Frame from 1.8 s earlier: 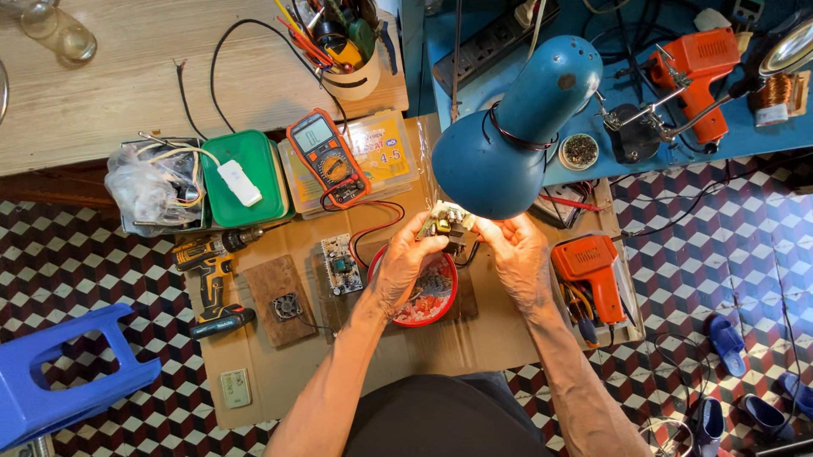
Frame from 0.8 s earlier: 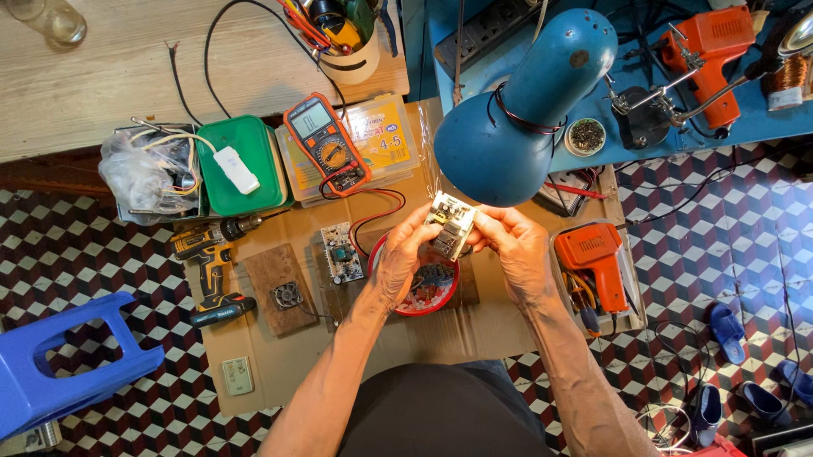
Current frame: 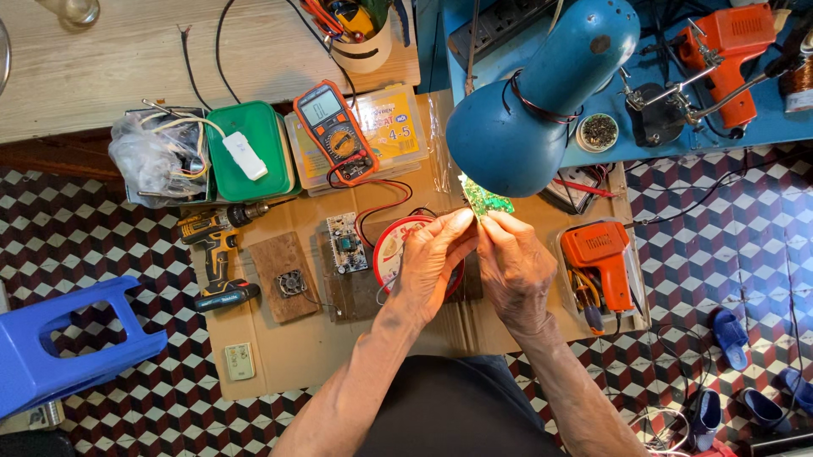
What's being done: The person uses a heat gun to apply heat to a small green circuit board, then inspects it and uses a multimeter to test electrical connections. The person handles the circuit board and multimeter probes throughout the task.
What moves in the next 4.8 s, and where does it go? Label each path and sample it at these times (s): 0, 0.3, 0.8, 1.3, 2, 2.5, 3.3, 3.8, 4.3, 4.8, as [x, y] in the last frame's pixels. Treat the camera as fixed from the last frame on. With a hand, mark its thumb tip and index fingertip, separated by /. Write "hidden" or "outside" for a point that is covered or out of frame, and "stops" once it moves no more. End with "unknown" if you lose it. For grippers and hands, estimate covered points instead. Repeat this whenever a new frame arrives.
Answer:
small green circuit board: [484, 198] [479, 194] [476, 198] [494, 205] [490, 206] [423, 230] [425, 254] stops
orange soldering gun: [598, 254] [598, 254] [598, 254] [598, 254] [598, 254] [598, 254] [598, 244] [663, 292] [524, 357] [517, 346]
left hand: [460, 218]/[474, 213] [456, 217]/[467, 215] [455, 215]/[462, 215] [473, 212]/[482, 211] [476, 214]/[486, 216] [416, 256]/[429, 256] [411, 272]/[417, 276] stops
right hand: [481, 229]/[486, 219] [477, 229]/[482, 216] [501, 194]/[491, 192] [510, 195]/[497, 191] [507, 198]/[494, 196] [442, 218]/[426, 217] [595, 276]/[633, 257] [631, 315]/[654, 290] [477, 363]/[479, 343] [472, 352]/[473, 344]

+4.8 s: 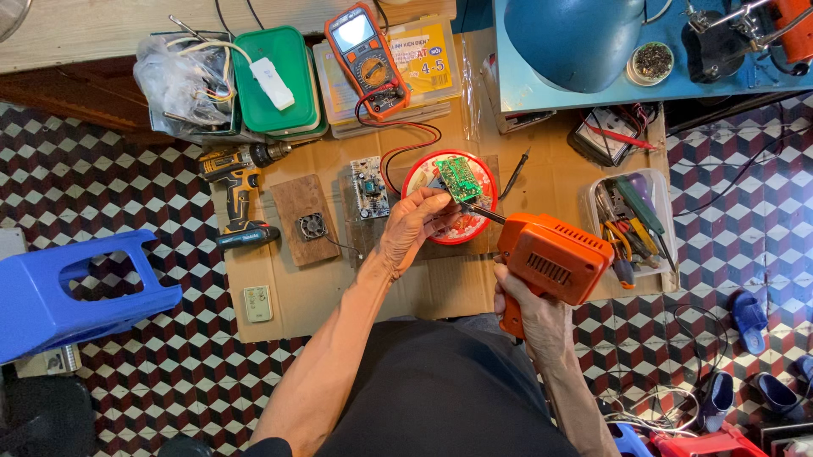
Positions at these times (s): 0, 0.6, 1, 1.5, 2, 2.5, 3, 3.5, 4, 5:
orange soldering gun: [550, 263] [545, 256] [544, 255] [543, 254] [541, 250] [675, 200] [710, 102] [705, 151] [539, 234] [531, 236]
left hand: [440, 197]/[446, 197] [438, 196]/[443, 198] [439, 197]/[444, 197] [439, 196]/[443, 197] [439, 196]/[444, 196] [429, 199]/[431, 199] [420, 201]/[424, 200] [431, 198]/[438, 199] stops
right hand: [500, 272]/[501, 268] [500, 268]/[503, 262] [499, 269]/[500, 265] [498, 266]/[501, 261] [502, 269]/[504, 264] [606, 200]/[603, 209] [642, 121]/[649, 131] [637, 165]/[645, 161] [503, 262]/[503, 255] [497, 264]/[498, 259]

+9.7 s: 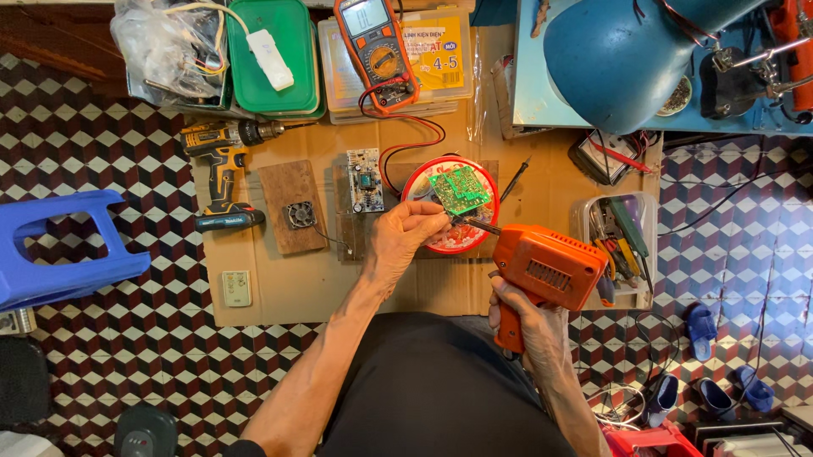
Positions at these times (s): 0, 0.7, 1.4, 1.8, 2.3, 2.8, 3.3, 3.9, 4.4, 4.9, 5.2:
small green circuit board: [460, 190] [464, 197] [427, 189] stops
orange soldering gun: [546, 269] [559, 277] [599, 325] [636, 303] [635, 232] [615, 213] stops
tiny electronic component: hidden [454, 219] [491, 177] hidden hidden hidden hidden hidden hidden hidden hidden
left hand: [440, 218]/[438, 212] [446, 223]/[445, 213] [486, 179]/[484, 175] [502, 218]/[502, 205] [460, 245]/[453, 224] [339, 282]/[331, 266] [300, 214]/[300, 198] [316, 192]/[318, 180] [298, 178]/[298, 163] [313, 177]/[318, 168] [325, 176]/[329, 166]
right hand: [497, 284]/[501, 278] [510, 289]/[511, 283] [546, 325]/[549, 313] [627, 323]/[667, 312] [622, 252]/[659, 228] [408, 85]/[410, 81] [388, 55]/[379, 48] [376, 51]/[365, 44] [373, 46]/[372, 32] [472, 130]/[481, 125] [508, 190]/[506, 193]

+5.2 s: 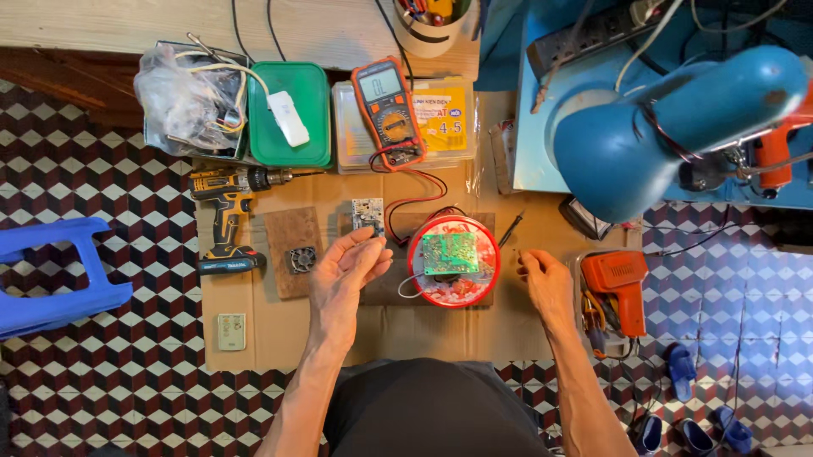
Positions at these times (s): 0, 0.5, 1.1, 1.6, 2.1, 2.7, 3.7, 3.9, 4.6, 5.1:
black multimeter probe: [511, 228] [511, 228] [544, 253] [543, 292] [626, 338] hidden [771, 371] [710, 319] [544, 222] [548, 219]
red multimeter probe: hidden hidden hidden hidden hidden [469, 215] [718, 362] [659, 331] [566, 231] [567, 228]
left hand: [372, 247]/[371, 234] [373, 279]/[361, 259] [377, 325]/[358, 301] [392, 236]/[387, 228] [413, 198]/[411, 195] [457, 162]/[460, 164] [450, 179]/[448, 171] [467, 204]/[461, 198] [514, 223]/[517, 200] [528, 216]/[529, 182]
right hand: [527, 253]/[523, 254] [537, 228]/[530, 230] [521, 250]/[524, 252] [515, 267]/[514, 254] [598, 302]/[604, 282] [544, 291]/[499, 284] [809, 361]/[777, 329] [700, 288]/[662, 303] [544, 216]/[534, 228] [545, 213]/[536, 223]

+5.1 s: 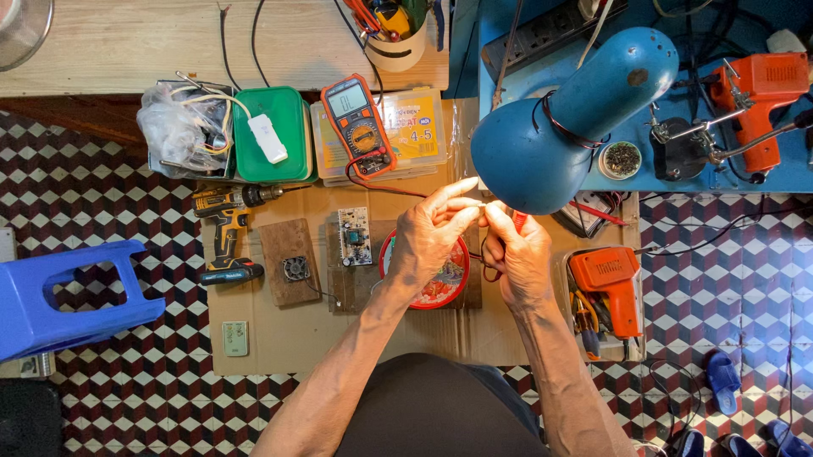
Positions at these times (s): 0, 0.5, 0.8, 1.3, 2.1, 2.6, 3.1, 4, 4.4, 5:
left hand: [475, 212]/[475, 179] [472, 213]/[472, 183] [468, 213]/[470, 183] [467, 213]/[469, 183] [462, 211]/[474, 201] [460, 209]/[475, 206] [459, 209]/[473, 206] [461, 206]/[470, 201] [464, 199]/[475, 194] [469, 205]/[478, 205]

